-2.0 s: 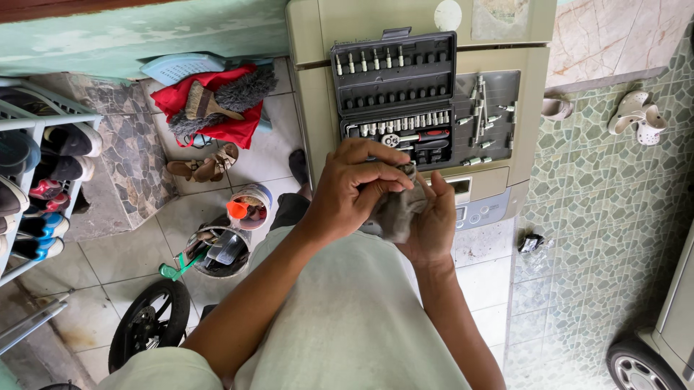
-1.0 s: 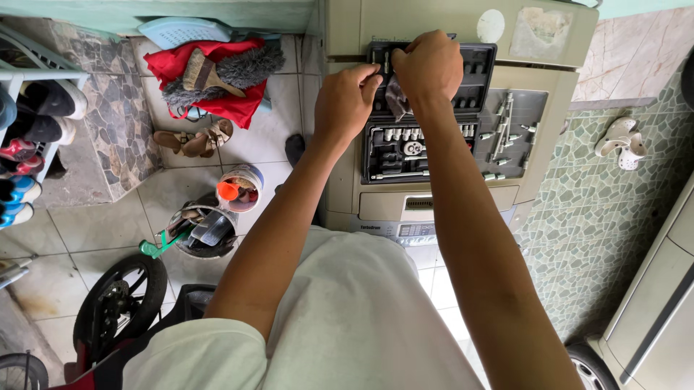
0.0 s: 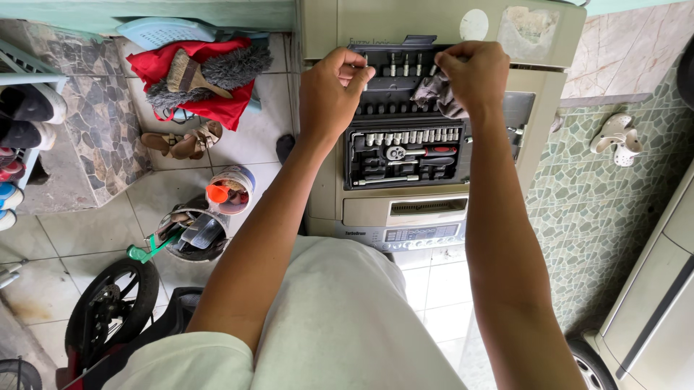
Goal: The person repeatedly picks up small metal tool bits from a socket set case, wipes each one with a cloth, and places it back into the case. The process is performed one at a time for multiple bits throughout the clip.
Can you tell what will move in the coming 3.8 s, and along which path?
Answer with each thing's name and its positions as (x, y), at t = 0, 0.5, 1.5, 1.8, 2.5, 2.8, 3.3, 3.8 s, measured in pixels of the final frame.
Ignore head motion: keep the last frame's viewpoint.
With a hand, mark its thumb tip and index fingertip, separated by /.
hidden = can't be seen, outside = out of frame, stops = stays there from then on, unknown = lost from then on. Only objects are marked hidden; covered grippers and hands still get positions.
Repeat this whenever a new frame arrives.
gray cloth rag: (438, 93) (437, 98) (475, 201) (470, 226) (487, 244) (502, 262) (528, 263) (515, 260)
left hand: (372, 67)/(365, 64) (381, 49)/(375, 48) (376, 52)/(360, 30) (381, 66)/(358, 36) (465, 201)/(475, 197) (490, 167)/(499, 154) (499, 161)/(513, 138) (496, 194)/(508, 178)
right hand: (439, 56)/(444, 55) (438, 65)/(448, 67) (501, 172)/(488, 173) (504, 201)/(485, 201) (524, 270)/(493, 231) (532, 269)/(511, 247) (546, 270)/(537, 258) (533, 268)/(528, 262)

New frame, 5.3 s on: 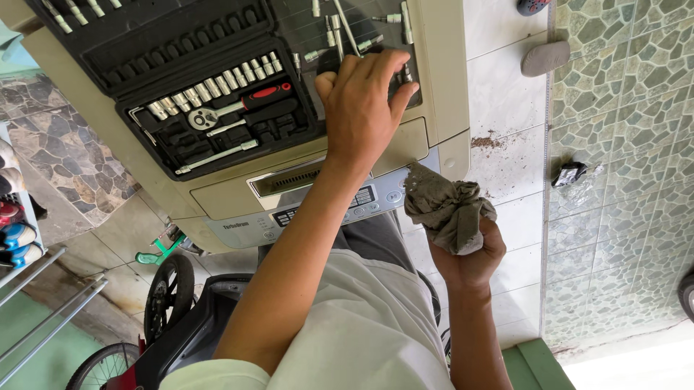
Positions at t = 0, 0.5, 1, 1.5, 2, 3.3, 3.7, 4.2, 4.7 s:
gray cloth rag: (449, 210) (458, 205) (418, 216) (422, 93) (433, 86) (315, 280) (289, 256) (223, 270) (177, 288)
left hand: (417, 86)/(404, 58) (432, 128)/(430, 122) (393, 211)/(393, 205) (293, 41)/(290, 34) (293, 51)/(288, 33) (270, 291)/(256, 291) (238, 312)/(229, 296) (177, 300)/(189, 277) (133, 292)/(157, 271)
right hand: (480, 216)/(463, 195) (494, 210)/(473, 191) (411, 210)/(406, 197) (414, 92)/(423, 80) (446, 66)/(435, 53) (316, 280)/(300, 259) (290, 250)/(273, 239) (223, 267)/(217, 250) (179, 284)/(165, 273)

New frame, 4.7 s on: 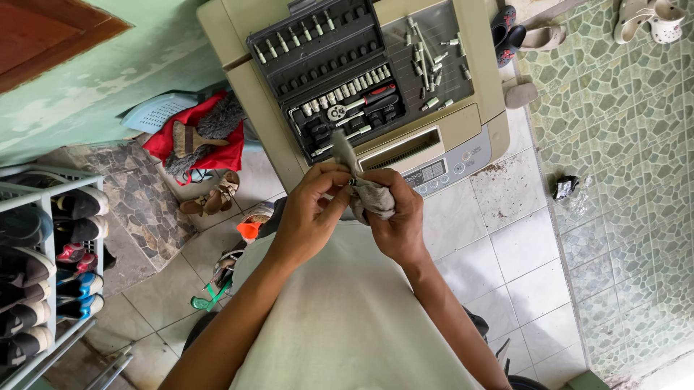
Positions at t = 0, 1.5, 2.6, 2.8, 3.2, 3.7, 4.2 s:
gray cloth rag: (369, 193) (371, 182) (378, 117) (384, 110) (382, 122) (374, 124) (397, 132)
small silver socket bit: hidden hidden (367, 85) (374, 97) (381, 109) (372, 107) (343, 15)
left hand: (350, 188)/(356, 181) (354, 170)/(358, 159) (369, 80)/(366, 84) (364, 79)/(363, 83) (369, 83)/(362, 85) (366, 93)/(357, 94) outside
right hand: (366, 194)/(366, 177) (375, 168)/(372, 150) (395, 80)/(377, 84) (401, 86)/(383, 82) (397, 82)/(379, 88) (385, 85)/(376, 101) (418, 103)/(409, 105)

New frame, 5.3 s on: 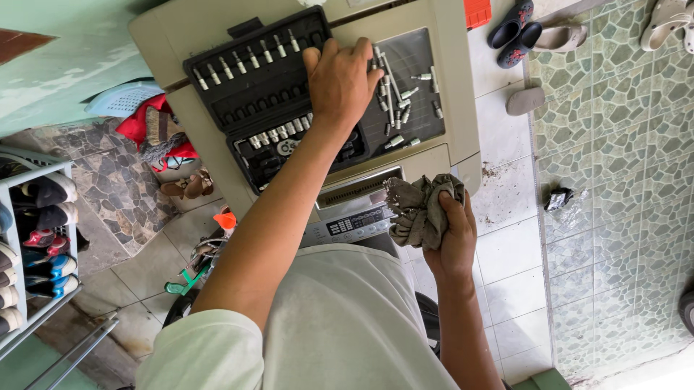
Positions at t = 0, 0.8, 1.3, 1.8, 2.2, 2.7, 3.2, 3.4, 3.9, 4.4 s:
gray cloth rag: (421, 210) (390, 199) (342, 233) (293, 259) (294, 253) (297, 239) (340, 222) (335, 200) (332, 202) (328, 213)
small silver socket bit: hidden hidden hidden (302, 220) (307, 203) (312, 183) (316, 164) (340, 161) (339, 173) (339, 185)
left hand: (379, 72)/(364, 56) (374, 211)/(376, 206) (327, 219)/(326, 215) (280, 227)/(286, 226) (275, 250)/(273, 248) (283, 228)/(288, 228) (295, 167)/(305, 163) (320, 160)/(327, 157) (322, 177)/(321, 175) (317, 185)/(324, 186)
right hand: (447, 196)/(442, 183) (393, 194)/(389, 184) (341, 229)/(336, 207) (302, 257)/(299, 223) (308, 228)/(299, 221) (300, 231)/(302, 211) (367, 198)/(353, 177) (358, 187)/(348, 166) (349, 166)/(335, 176) (344, 188)/(332, 185)

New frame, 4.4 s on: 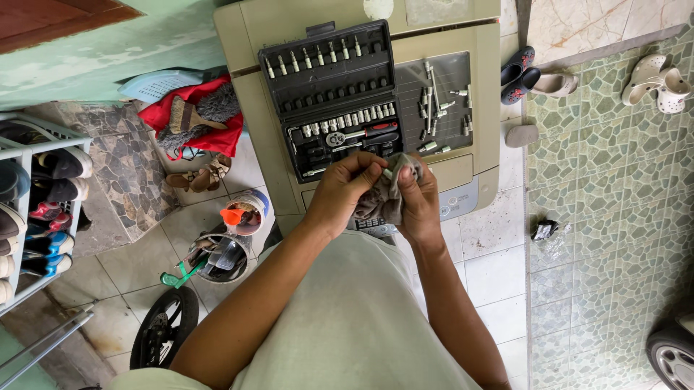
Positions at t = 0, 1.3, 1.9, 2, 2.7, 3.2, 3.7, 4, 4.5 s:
gray cloth rag: (387, 192) (435, 178) (495, 228) (495, 233) (459, 228) (450, 243) (437, 251) (442, 256) (449, 254)
small silver socket bit: (387, 173) (370, 50) (368, 56) stops
small silver socket bit: (445, 149) (445, 149) (445, 149) (446, 153) hidden hidden hidden hidden (446, 262)
left hand: (381, 165)/(386, 166) (374, 39)/(364, 38) (449, 163)/(447, 144) (454, 166)/(451, 148) (459, 237)/(460, 232) (455, 254)/(450, 248) (441, 254)/(436, 256) (434, 248)/(429, 249) (434, 258)/(434, 257)
right hand: (407, 169)/(392, 167) (465, 162)/(449, 164) (529, 218)/(516, 204) (527, 224)/(514, 210) (483, 227)/(468, 206) (464, 233)/(452, 222) (446, 239)/(438, 232) (449, 254)/(438, 230) (472, 224)/(440, 217)

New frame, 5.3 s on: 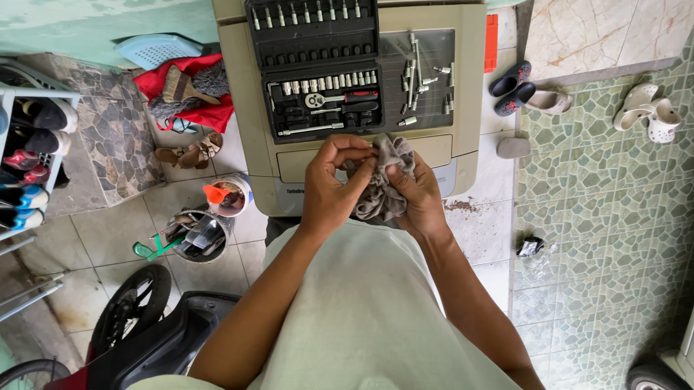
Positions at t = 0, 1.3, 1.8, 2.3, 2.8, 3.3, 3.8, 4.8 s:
gray cloth rag: (385, 179) (397, 106) (414, 113) (445, 156) (467, 172) (394, 165) (329, 173) (335, 195)
small silver socket bit: (444, 69) (444, 69) (444, 69) (444, 69) hidden hidden hidden (338, 176)
left hand: (374, 163)/(367, 147) outside outside (437, 57)/(435, 42) (453, 72)/(449, 66) (391, 170)/(391, 162) (318, 172)/(312, 162) (314, 165)/(307, 155)
right hand: (395, 164)/(382, 146) (416, 92)/(413, 90) (434, 100)/(430, 96) (468, 147)/(467, 139) (498, 168)/(487, 156) (407, 161)/(403, 158) (336, 171)/(338, 158) (359, 182)/(341, 160)

